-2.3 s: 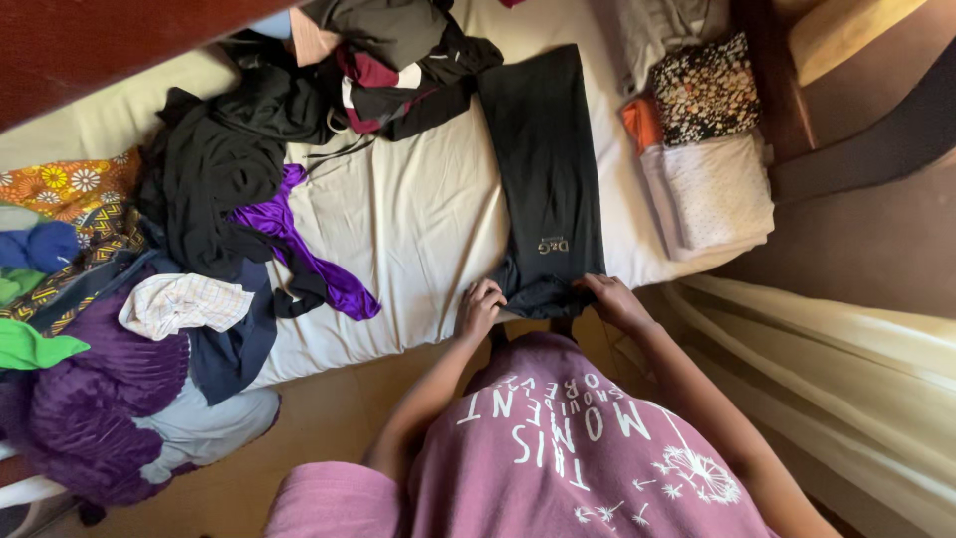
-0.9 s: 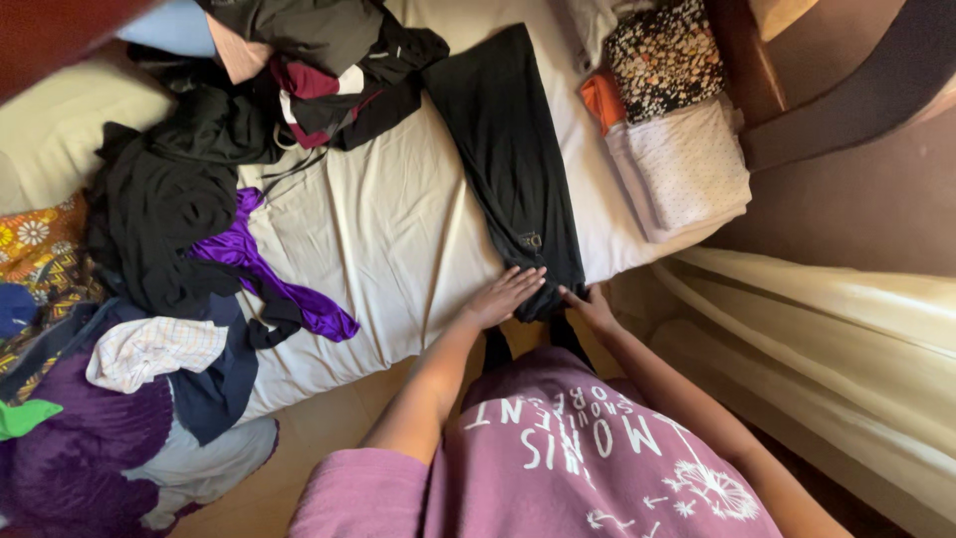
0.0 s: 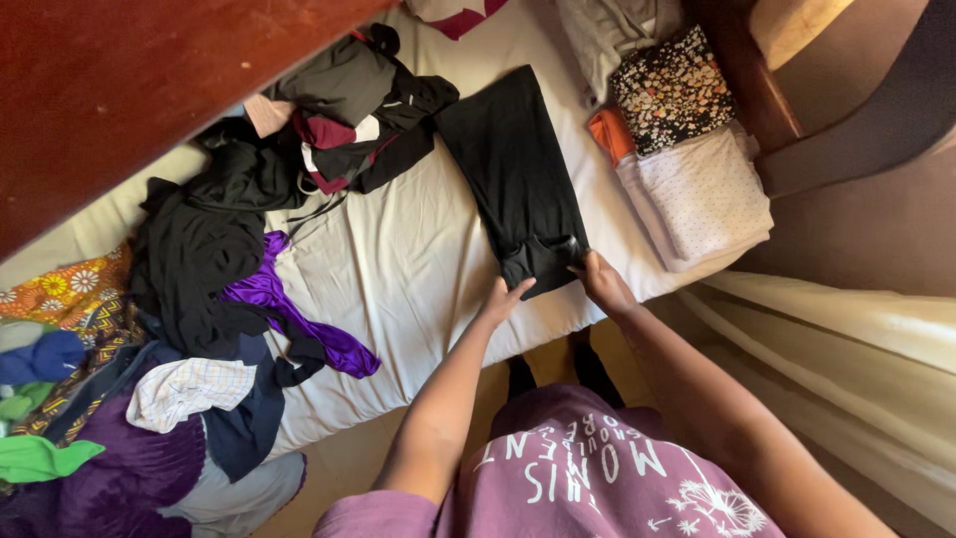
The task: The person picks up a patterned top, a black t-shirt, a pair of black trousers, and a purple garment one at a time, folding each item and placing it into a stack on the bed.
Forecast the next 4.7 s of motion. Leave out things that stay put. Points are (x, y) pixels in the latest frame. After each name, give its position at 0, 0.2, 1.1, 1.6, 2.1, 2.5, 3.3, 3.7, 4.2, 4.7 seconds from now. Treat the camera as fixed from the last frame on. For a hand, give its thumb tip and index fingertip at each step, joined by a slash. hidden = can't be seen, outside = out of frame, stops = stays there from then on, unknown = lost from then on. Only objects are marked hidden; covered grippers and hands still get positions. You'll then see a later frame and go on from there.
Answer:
black t-shirt with gold logo: (515, 182) (517, 173) (504, 178) (517, 211) (524, 217) (527, 220) (543, 244) (589, 232) (777, 184) (786, 207)
left hand: (537, 277)/(530, 264) (515, 232)/(514, 223) (510, 277)/(508, 257) (494, 245)/(483, 245) (511, 256)/(491, 263) (525, 292)/(521, 268) (514, 252)/(490, 261) (546, 194)/(541, 202) (757, 122)/(773, 102) (781, 192)/(796, 158)
right hand: (571, 268)/(585, 261) (571, 225)/(582, 215) (572, 259)/(553, 245) (556, 236)/(567, 225) (568, 240)/(595, 224) (583, 278)/(576, 255) (564, 207)/(583, 196) (643, 215)/(644, 215) (821, 213)/(825, 220) (786, 230)/(831, 209)

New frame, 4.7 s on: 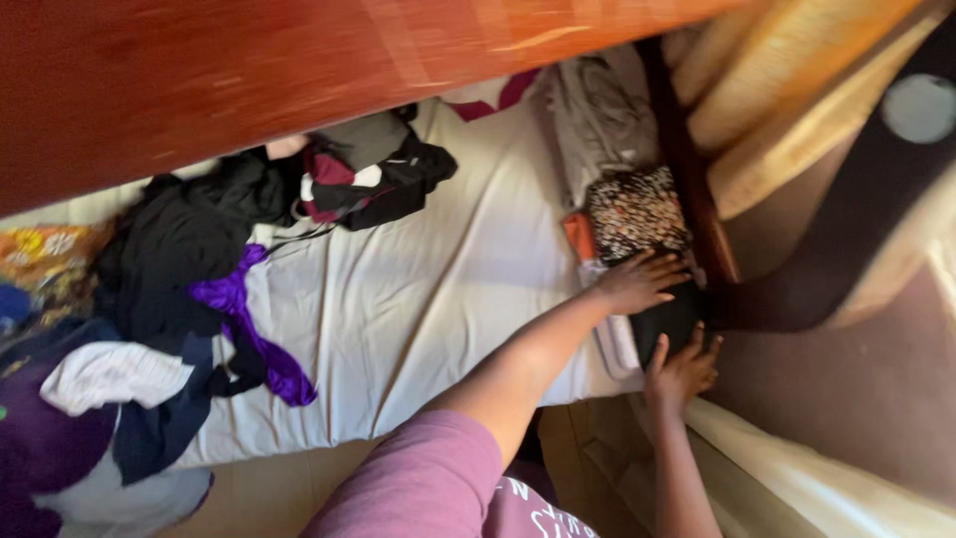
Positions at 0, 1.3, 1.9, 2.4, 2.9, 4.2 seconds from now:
black t-shirt with gold logo: (668, 311) hidden hidden (604, 334) stops
black trousers: (167, 266) (167, 266) (234, 306) (327, 358) (354, 280) (337, 326)
left hand: (673, 298)/(689, 271) (171, 321)/(156, 315) (306, 408)/(313, 393) (252, 320)/(265, 303) (242, 340)/(255, 314) (19, 339)/(47, 325)
right hand: (665, 332)/(707, 322) (278, 386)/(281, 379) (233, 322)/(252, 304) (295, 368)/(311, 350) (384, 257)/(379, 239) (435, 285)/(397, 264)

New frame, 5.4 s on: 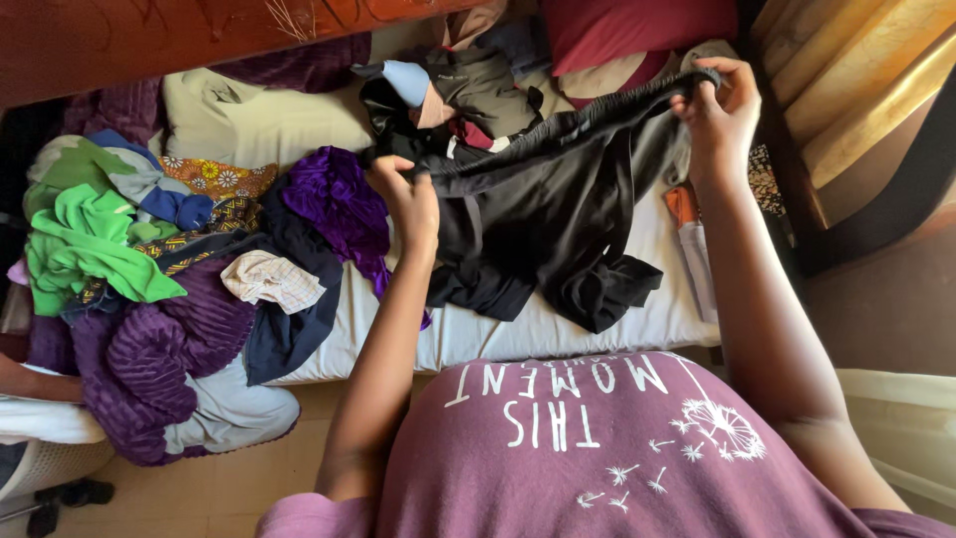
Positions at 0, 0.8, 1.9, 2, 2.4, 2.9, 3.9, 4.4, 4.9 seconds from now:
black trousers: (550, 217) (550, 221) (573, 215) (575, 216) (558, 263) (568, 240) (599, 183) (315, 244) (494, 201)
left hand: (422, 171)/(403, 161) (390, 168)/(393, 156) (448, 123)/(455, 147) (476, 121)/(474, 163) (581, 195)/(569, 171) (513, 180)/(524, 155) unknown
right hand: (701, 76)/(702, 64) (742, 90)/(742, 75) (731, 91)/(724, 127) (715, 99)/(706, 150) (626, 182)/(578, 142) (634, 213)/(620, 167) (563, 275)/(525, 298) (658, 236)/(635, 224) (733, 166)/(712, 152)

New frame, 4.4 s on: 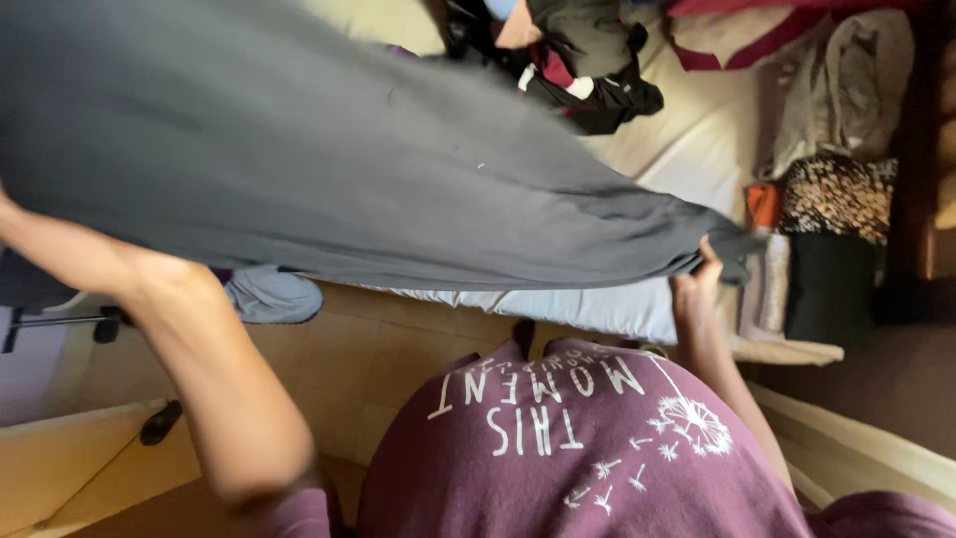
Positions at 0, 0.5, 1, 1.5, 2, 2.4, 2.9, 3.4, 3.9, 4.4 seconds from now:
black trousers: (358, 179) (554, 163) (558, 206) (552, 211) (549, 220) (559, 229) (569, 222) (549, 199) (545, 176) (543, 168)
left hand: (12, 157)/(46, 85) (271, 149)/(293, 123) (345, 214)/(362, 202) (351, 230)/(371, 228) (362, 247)/(351, 262) (356, 242)/(346, 244) (343, 218)/(334, 224) (356, 118)/(343, 135) (385, 148)/(359, 142) (390, 166)/(375, 174)
right hand: (726, 236)/(703, 217) (844, 176)/(823, 154) (760, 236)/(746, 213) (721, 242)/(712, 231) (719, 246)/(743, 265) (546, 275)/(533, 300) (639, 253)/(631, 251) (786, 99)/(788, 111) (658, 133)/(666, 122) (607, 206)/(614, 190)

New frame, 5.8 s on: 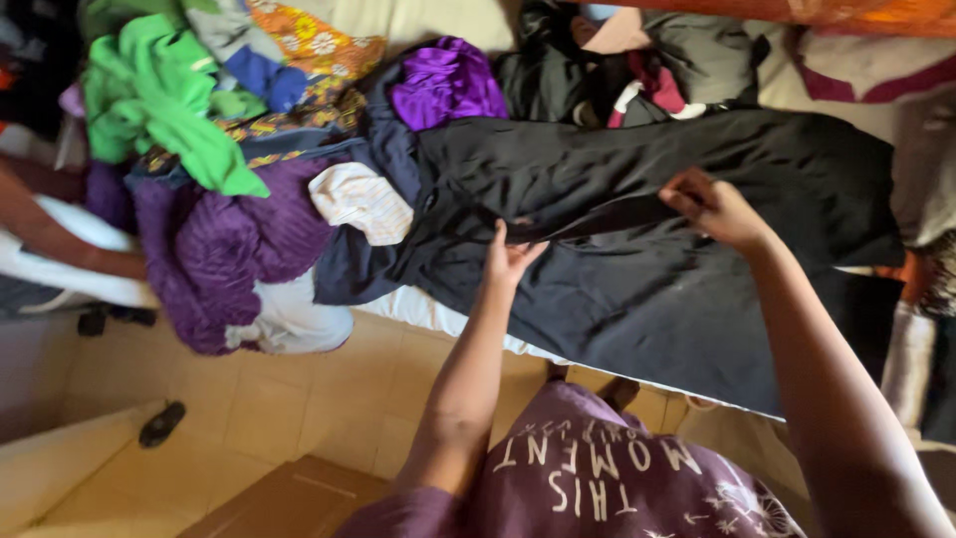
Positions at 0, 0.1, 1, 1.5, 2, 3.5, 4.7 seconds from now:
black trousers: (642, 247) (650, 246) (674, 219) (647, 225) (645, 239) (632, 236) (627, 232)
left hand: (499, 216)/(512, 221) (507, 213)/(518, 225) (563, 213)/(568, 233) (513, 227)/(512, 247) (509, 250)/(489, 248) (446, 204)/(450, 214) (444, 220)/(429, 217)
right hand: (662, 199)/(663, 197) (666, 191)/(669, 186) (636, 281)/(604, 272) (633, 205)/(624, 199) (515, 236)/(516, 221) (436, 203)/(437, 214) (496, 196)/(508, 191)

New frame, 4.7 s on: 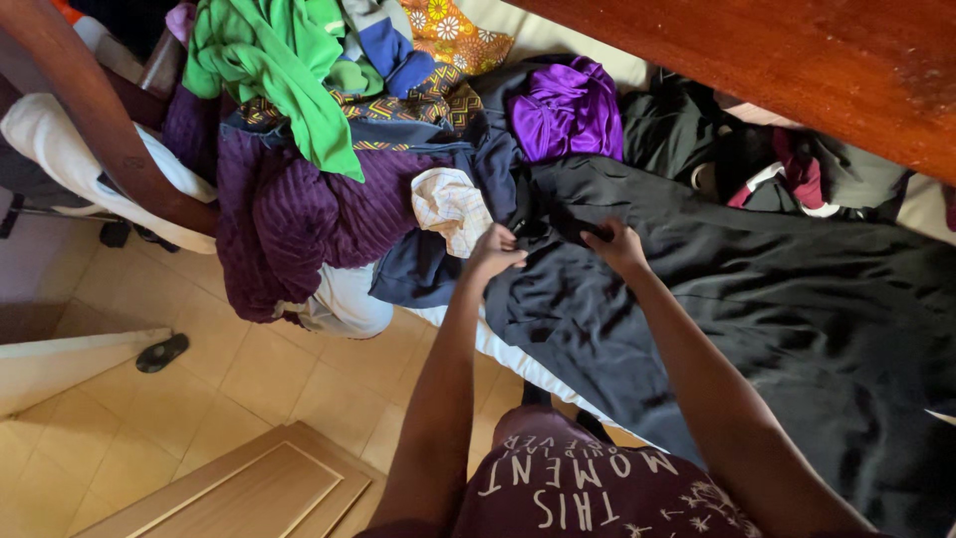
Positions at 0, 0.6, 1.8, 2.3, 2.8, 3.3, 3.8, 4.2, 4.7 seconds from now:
black trousers: (717, 314) (725, 310) (728, 314) (723, 309) (734, 322) (739, 329) (741, 328) (742, 328) (726, 323)
left hand: (522, 243)/(506, 235) (532, 223)/(519, 204) (538, 223)/(545, 206) (529, 220)/(536, 202) (543, 231)/(545, 220) (552, 227)/(547, 224) (556, 223)/(548, 235) (551, 227)/(544, 233) (519, 264)/(510, 249)
right hand: (584, 234)/(596, 233) (532, 221)/(519, 203) (540, 219)/(525, 208) (550, 202)/(546, 195) (570, 181)/(564, 195) (555, 245)/(555, 239) (546, 242)/(558, 236) (580, 262)/(587, 246) (541, 240)/(519, 223)

